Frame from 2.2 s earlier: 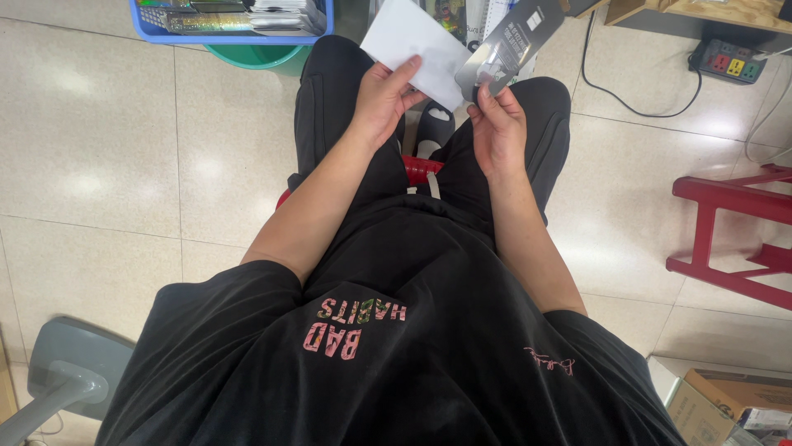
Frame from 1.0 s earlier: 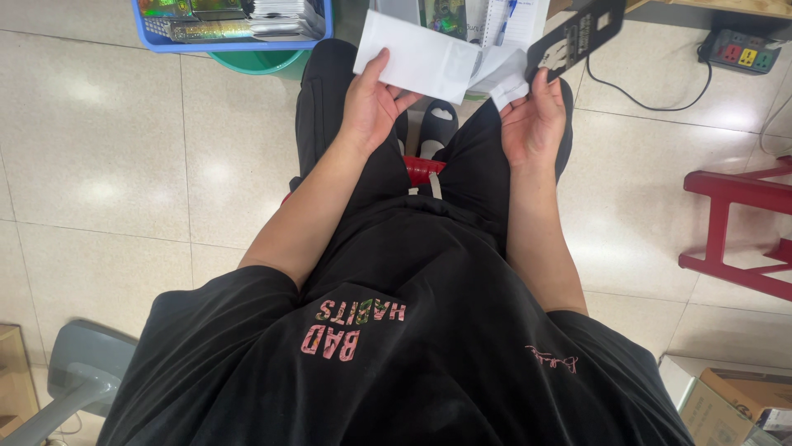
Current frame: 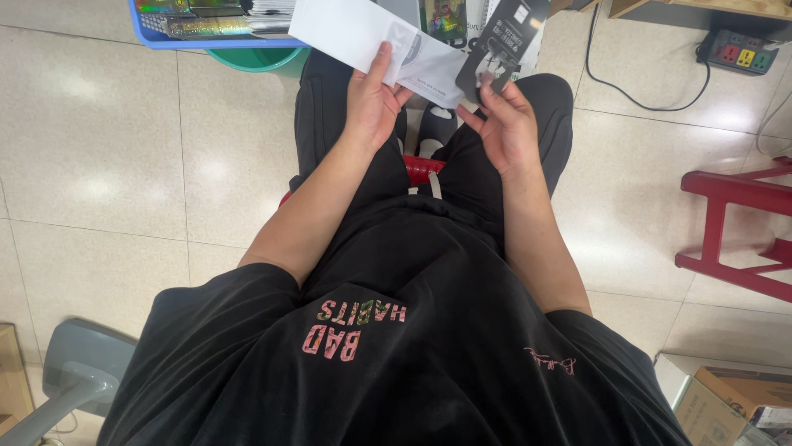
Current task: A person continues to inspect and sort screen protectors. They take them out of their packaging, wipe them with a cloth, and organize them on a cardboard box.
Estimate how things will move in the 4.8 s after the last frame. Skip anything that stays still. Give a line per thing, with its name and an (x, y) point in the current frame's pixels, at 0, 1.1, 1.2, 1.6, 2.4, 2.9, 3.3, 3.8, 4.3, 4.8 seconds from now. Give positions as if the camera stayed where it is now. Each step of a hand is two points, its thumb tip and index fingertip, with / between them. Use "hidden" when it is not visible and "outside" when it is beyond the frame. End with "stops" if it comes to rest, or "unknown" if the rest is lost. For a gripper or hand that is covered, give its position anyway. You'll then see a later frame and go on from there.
black screen protector with gorilla print: (501, 47) (480, 47) (475, 48) (473, 47) (415, 39) (424, 131) (435, 135) (408, 106) (381, 83) (390, 71)
white paper sleeve: (349, 30) (393, 41) (381, 62) (409, 94) (408, 160) (422, 169) (427, 164) (412, 129) (395, 110) (401, 115)
translucent plastic sleeve: (427, 67) (432, 113) (438, 121) (461, 131) (430, 112) (433, 93) hidden hidden hidden hidden
left hand: (390, 54)/(390, 40) (428, 96)/(437, 87) (416, 102)/(425, 87) (371, 126)/(406, 89) (414, 96)/(455, 107) (410, 95)/(461, 109) (414, 93)/(476, 124) (364, 74)/(438, 82) (325, 54)/(404, 51) (352, 64)/(410, 64)
right hand: (485, 94)/(486, 82) (465, 105)/(468, 100) (463, 109)/(466, 100) (481, 110)/(483, 102) (458, 93)/(475, 87) (463, 111)/(459, 83) (430, 100)/(429, 68) (401, 206)/(389, 122) (411, 195)/(416, 120) (377, 170)/(371, 85)

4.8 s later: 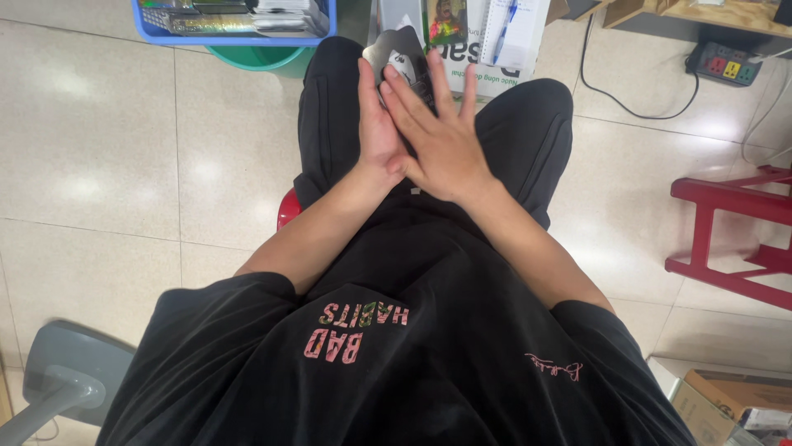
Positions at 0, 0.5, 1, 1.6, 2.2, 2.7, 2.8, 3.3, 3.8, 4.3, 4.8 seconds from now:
black screen protector with gorilla print: (403, 77) (418, 100) (467, 87) (439, 101) (424, 90) (457, 133) (466, 153) (453, 166) (463, 166) (473, 171) (684, 121)
white paper sleeve: (412, 120) (418, 125) (411, 111) (425, 120) (424, 100) (454, 141) (462, 157) (440, 156) (449, 157) (461, 159) (479, 179)
translucent plastic sleeve: hidden hidden (387, 64) (426, 57) (405, 24) (456, 60) (478, 84) (450, 88) (475, 75) (506, 103) (526, 132)
left hand: (365, 69)/(421, 70) (384, 67)/(437, 56) (399, 66)/(432, 66) (410, 73)/(451, 68) (377, 56)/(440, 58) (442, 84)/(482, 106) (472, 110)/(488, 100) (440, 72)/(457, 73) (486, 65)/(489, 50) (496, 106)/(505, 109) (510, 134)/(523, 130)
right hand: (389, 174)/(384, 91) (418, 139)/(435, 56) (495, 104)/(486, 94) (431, 129)/(452, 78) (413, 180)/(419, 105) (477, 140)/(521, 82) (477, 138)/(494, 101) (461, 155)/(468, 132) (475, 157)/(481, 135) (487, 167)/(507, 166) (753, 122)/(743, 129)

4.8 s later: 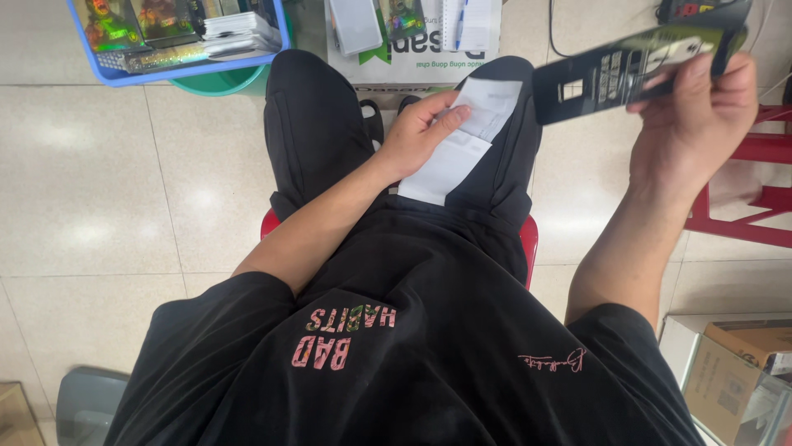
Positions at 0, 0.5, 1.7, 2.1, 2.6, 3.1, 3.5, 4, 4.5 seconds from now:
black screen protector with gorilla print: (634, 74) (503, 117) (464, 119) (497, 73) (571, 34) (550, 50) (522, 66) (528, 81) (517, 88)
white paper sleeve: (445, 166) (435, 169) (425, 117) (438, 123) (445, 135) (428, 131) (427, 153) (422, 147) (414, 144)
translucent plastic sleeve: (483, 111) (468, 108) (421, 132) (438, 152) (464, 132) (440, 132) (437, 166) (430, 156) (423, 154)
left hand: (466, 116)/(481, 110) (466, 115)/(484, 101) (403, 75)/(478, 98) (451, 132)/(475, 133) (453, 133)/(463, 139) (432, 128)/(439, 143) (444, 146)/(450, 134) (449, 149)/(435, 121) (441, 143)/(421, 113)
right hand: (701, 64)/(693, 72) (531, 91)/(539, 85) (489, 78)/(491, 77) (528, 43)/(537, 43) outside (633, 16)/(621, 14) (590, 42)/(577, 56) (599, 54)/(581, 71) (580, 76)/(568, 84)

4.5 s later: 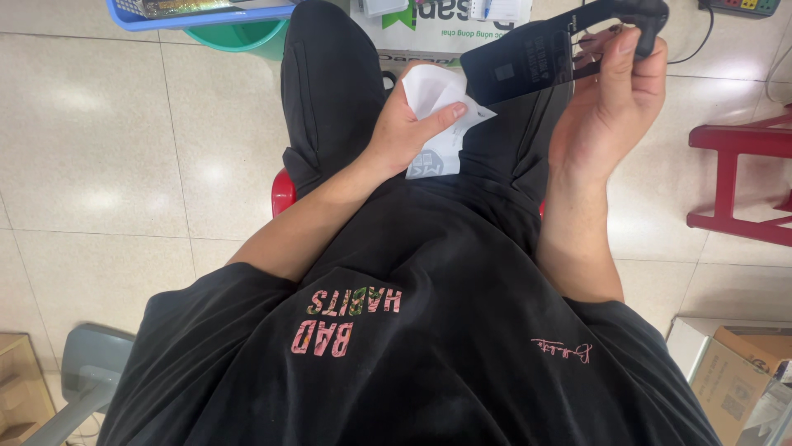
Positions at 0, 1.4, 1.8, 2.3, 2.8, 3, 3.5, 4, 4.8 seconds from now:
black screen protector with gorilla print: (557, 53) (528, 76) (510, 88) (488, 77) (469, 83) (484, 70) (463, 87) (453, 85) (446, 113)
white paper sleeve: (434, 114) (448, 111) (445, 108) (452, 68) (448, 58) (457, 63) (459, 84) (457, 64) (458, 76)
translucent plastic sleeve: (443, 126) (451, 141) (449, 148) (451, 118) (446, 110) (452, 107) (446, 107) (448, 95) (446, 113)
left hand: (464, 115)/(444, 80) (453, 135)/(451, 108) (452, 133)/(451, 112) (460, 96)/(456, 73) (460, 77)/(459, 55) (460, 87)/(463, 66) (454, 105)/(462, 84) (457, 89)/(461, 62) (460, 104)/(463, 77)
right hand: (633, 41)/(616, 51) (573, 68)/(574, 78) (552, 72)/(557, 80) (508, 54)/(523, 44) (506, 64)/(515, 18) (528, 47)/(536, 18) (506, 67)/(511, 49) (487, 70)/(514, 42) (475, 87)/(487, 71)

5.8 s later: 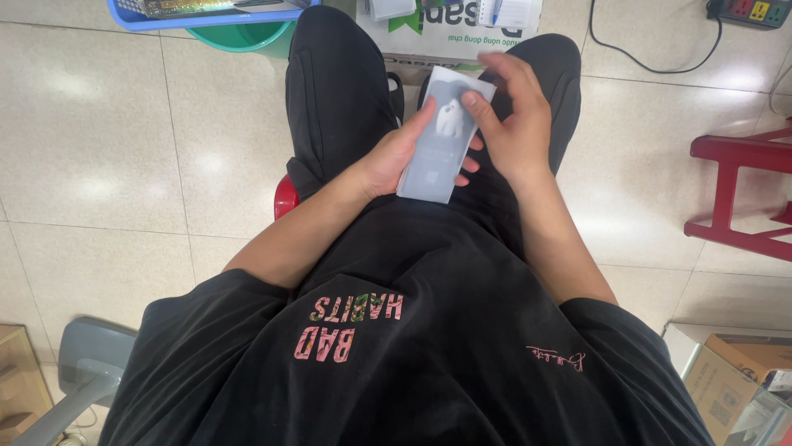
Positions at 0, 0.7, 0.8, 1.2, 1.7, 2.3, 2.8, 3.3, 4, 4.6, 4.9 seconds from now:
black screen protector with gorilla print: (443, 136) (427, 77) (447, 102) (454, 125) outside outside outside (451, 92) outside (536, 7) (541, 7)
white paper sleeve: (442, 136) (424, 77) (445, 102) (452, 123) outside outside outside (429, 86) (451, 89) (454, 101) (454, 100)
translucent plastic sleeve: (444, 134) (426, 74) (448, 99) (454, 122) outside outside outside (450, 89) outside (540, 3) (544, 3)
left hand: (435, 104)/(481, 142) (424, 59)/(448, 73) (448, 90)/(470, 104) (452, 127)/(457, 124) (459, 136)/(463, 139) (455, 115)/(461, 128) (456, 119)/(464, 125) (416, 40)/(429, 46) (442, 84)/(449, 85) (437, 76)/(429, 107) (438, 77)/(435, 107)
right hand: (472, 98)/(482, 64) (428, 136)/(471, 66) (459, 109)/(505, 48) (472, 92)/(473, 80) outside outside outside (450, 72)/(459, 65) (572, 1)/(585, 6) (535, 19)/(552, 21) (536, 17)/(551, 11)

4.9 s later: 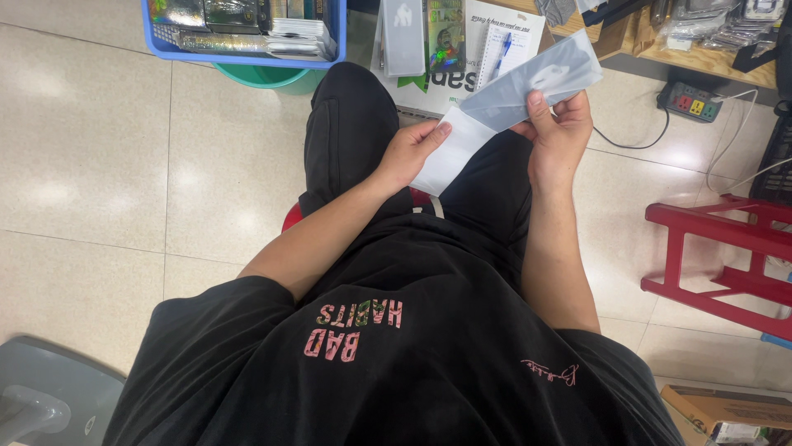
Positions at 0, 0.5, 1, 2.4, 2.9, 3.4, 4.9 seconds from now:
black screen protector with gorilla print: (530, 85) (506, 98) (472, 118) (442, 31) stops
white paper sleeve: (449, 151) (445, 164) (445, 165) (442, 34) stops
translucent plastic sleeve: (532, 83) (508, 95) (474, 113) (442, 28) stops
left hand: (449, 133)/(444, 157) (456, 144)/(463, 149) (458, 142)/(462, 143) (535, 223)/(578, 309) unknown
right hand: (536, 98)/(547, 95) (509, 109)/(521, 101) (486, 113)/(536, 67) (438, 71)/(458, 55) (426, 132)/(436, 115) (429, 135)/(438, 120) (414, 69)/(430, 69)

